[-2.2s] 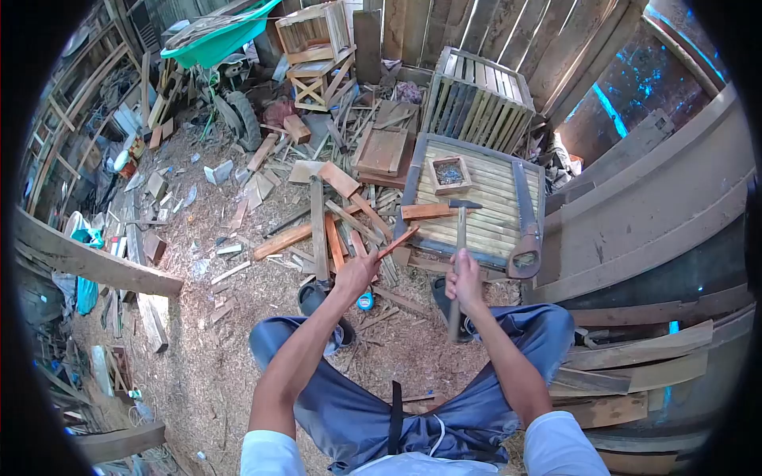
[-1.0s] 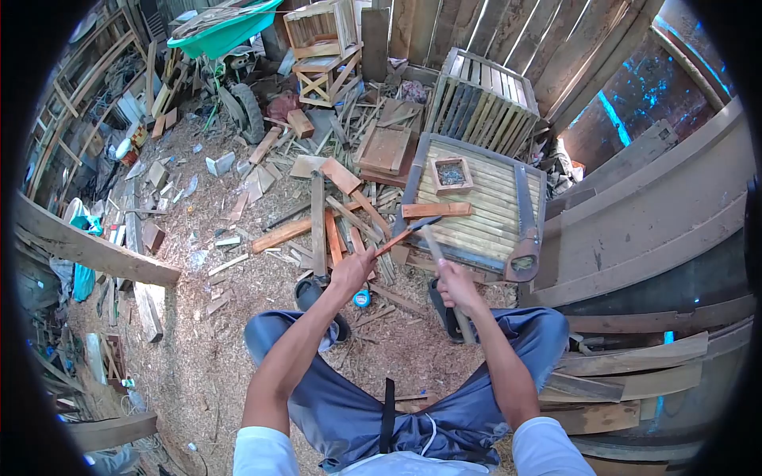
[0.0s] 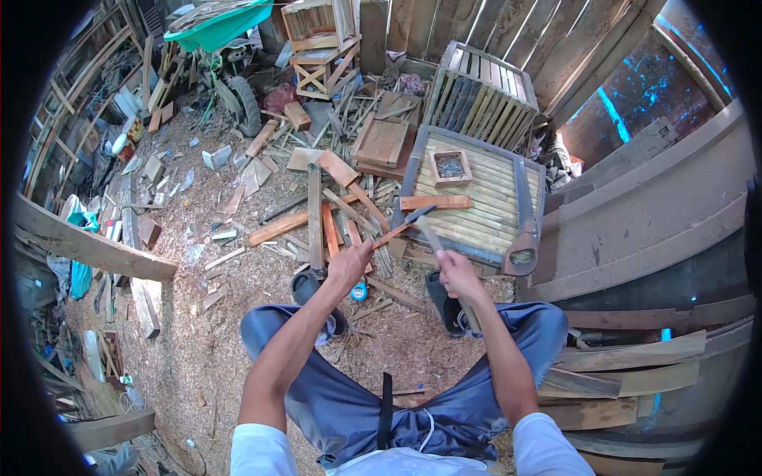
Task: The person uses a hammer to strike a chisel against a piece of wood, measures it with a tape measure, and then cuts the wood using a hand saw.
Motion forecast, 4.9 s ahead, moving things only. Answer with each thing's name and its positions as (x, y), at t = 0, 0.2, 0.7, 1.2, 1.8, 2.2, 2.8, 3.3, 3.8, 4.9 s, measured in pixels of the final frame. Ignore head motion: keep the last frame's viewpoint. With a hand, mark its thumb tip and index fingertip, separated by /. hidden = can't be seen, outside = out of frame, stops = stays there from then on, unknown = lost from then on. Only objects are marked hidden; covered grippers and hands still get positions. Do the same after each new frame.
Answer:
wooden-handled hammer: (443, 259) (453, 254) (443, 257) (417, 272) (445, 252) (423, 264) (449, 254) (429, 264) (443, 258) (433, 261)
right hand: (440, 251)/(442, 267) (444, 248)/(443, 265) (441, 251)/(441, 267) (423, 281)/(427, 263) (442, 262)/(448, 246) (423, 276)/(427, 256) (444, 261)/(452, 248) (431, 279)/(435, 256) (440, 266)/(448, 252) (435, 269)/(440, 249)

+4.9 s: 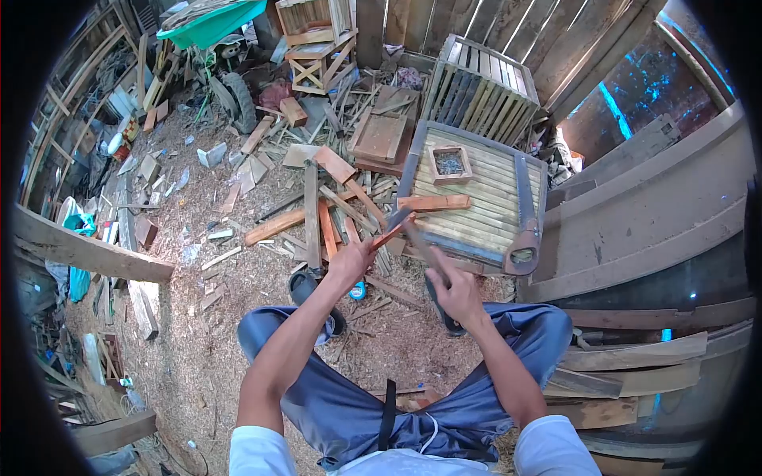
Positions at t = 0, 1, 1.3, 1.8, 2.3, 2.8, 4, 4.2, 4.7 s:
wooden-handled hammer: (433, 263) (455, 250) (431, 260) (441, 265) (446, 260) (446, 258) (439, 258) (443, 261) (437, 264)
longer orange wooden slat: (382, 239) (383, 237) (382, 238) (409, 229) stops
left hand: (376, 253)/(366, 249) (374, 255)/(366, 250) (376, 254)/(366, 250) (391, 246)/(385, 239) stops
right hand: (436, 271)/(440, 250) (449, 256)/(456, 235) (432, 270)/(438, 253) (438, 269)/(439, 262) (440, 268)/(444, 265) (438, 271)/(443, 266) (436, 269)/(443, 268) (440, 273)/(446, 271) (435, 274)/(444, 276)

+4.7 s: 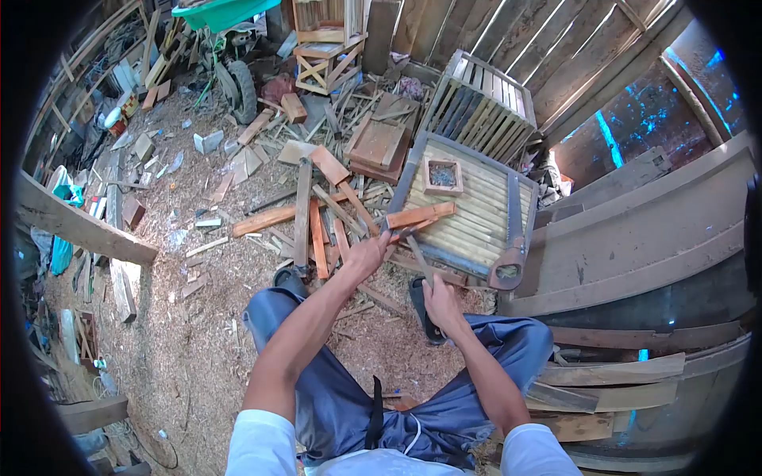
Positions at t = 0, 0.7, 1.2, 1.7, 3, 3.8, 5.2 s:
wooden-handled hammer: (426, 271) (433, 268) (464, 256) (438, 262) (428, 264) (436, 265) (424, 263)
longer orange wooden slat: (405, 233) (402, 233) (407, 238) (374, 226) (381, 242) stops
left hand: (385, 246)/(381, 242) (382, 247)/(381, 240) (384, 256)/(381, 246) (364, 234)/(351, 245) (376, 252)/(361, 248) stops
right hand: (424, 281)/(433, 284) (433, 277)/(439, 278) (459, 263)/(463, 266) (434, 265)/(438, 259) (427, 271)/(431, 272) (432, 269)/(441, 271) (423, 268)/(429, 272)

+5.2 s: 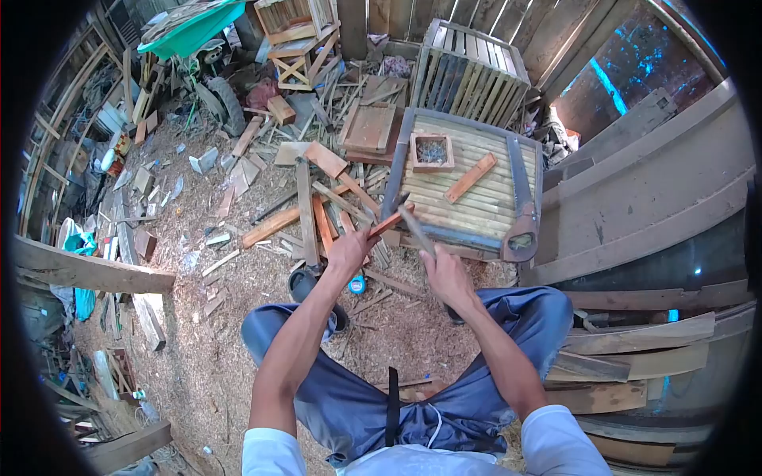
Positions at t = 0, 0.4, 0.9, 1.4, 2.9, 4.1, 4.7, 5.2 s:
wooden-handled hammer: (426, 246) (441, 239) (444, 234) (438, 236) (437, 234) (438, 230) (429, 248) (434, 239)
left hand: (379, 239)/(363, 239) (391, 243)/(375, 264) (389, 244)/(375, 250) (389, 244)/(372, 257) (383, 249)/(364, 259) (385, 249)/(369, 248) (379, 241)/(370, 238) (379, 240)/(370, 235)
right hand: (426, 253)/(434, 255) (437, 246)/(444, 249) (436, 245)/(445, 247) (432, 241)/(442, 243) (428, 240)/(436, 244) (432, 237)/(440, 241) (427, 254)/(436, 254) (433, 245)/(443, 251)

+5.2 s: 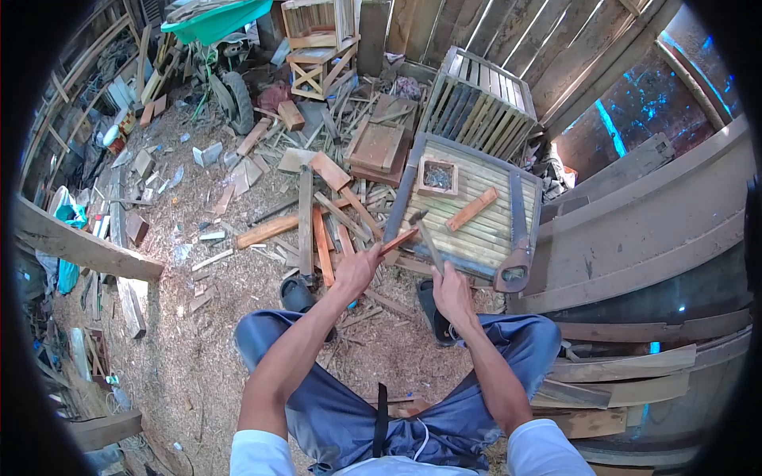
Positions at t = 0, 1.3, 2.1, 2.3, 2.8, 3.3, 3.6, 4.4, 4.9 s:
wooden-handled hammer: (437, 262) (503, 235) (506, 227) (509, 232) (517, 224) (528, 222) (525, 226) (438, 240) (383, 271)
longer orange wooden slat: (392, 244) (402, 196) (432, 198) (438, 202) (445, 201) (451, 204) (447, 210) (372, 200) (347, 249)
left hand: (382, 258)/(373, 251) (408, 203)/(408, 197) (386, 181)/(374, 161) (386, 188)/(380, 172) (391, 197)/(381, 181) (390, 194)/(381, 187) (382, 190)/(375, 184) (394, 230)/(387, 221) (357, 268)/(355, 265)
right hand: (435, 268)/(443, 274) (481, 235)/(476, 237) (481, 216)/(485, 217) (486, 219)/(490, 218) (493, 221)/(497, 212) (502, 219)/(509, 210) (498, 222)/(508, 217) (432, 247)/(438, 237) (376, 277)/(382, 262)

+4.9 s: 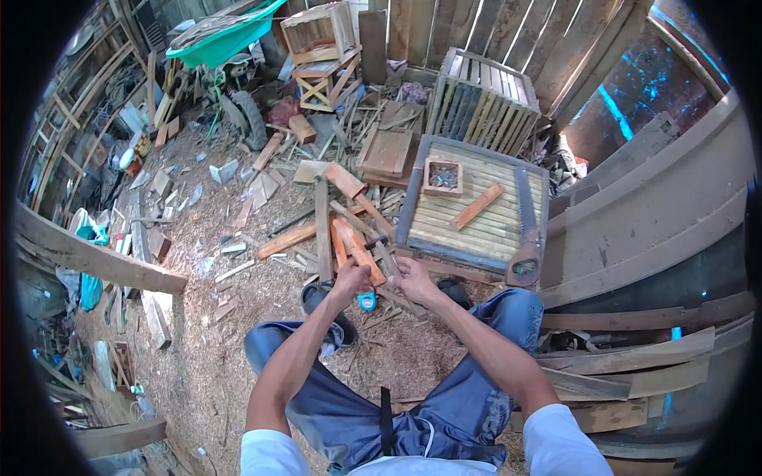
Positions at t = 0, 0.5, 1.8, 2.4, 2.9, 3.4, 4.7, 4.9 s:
wooden-handled hammer: (394, 270) (372, 279) hidden (391, 303) stops
longer orange wooden slat: (360, 251) (353, 273) (512, 217) (474, 200) (461, 189) (456, 197) (465, 200) (469, 198)
shorter orange wooden slat: (476, 206) (476, 206) (480, 203) (436, 195) (440, 197) (444, 201) hidden hidden
left hand: (370, 269)/(368, 267) (356, 295)/(358, 286) (465, 222)/(466, 205) (439, 227)/(439, 214) (428, 215)/(436, 209) (439, 226)/(435, 211) (439, 235)/(442, 217) (441, 235)/(445, 217)
right hand: (389, 277)/(395, 263) (372, 291)/(374, 297) (499, 234)/(513, 222) (469, 234)/(474, 212) (452, 223)/(462, 201) (448, 230)/(457, 203) (453, 215)/(450, 208) (455, 215)/(453, 205)

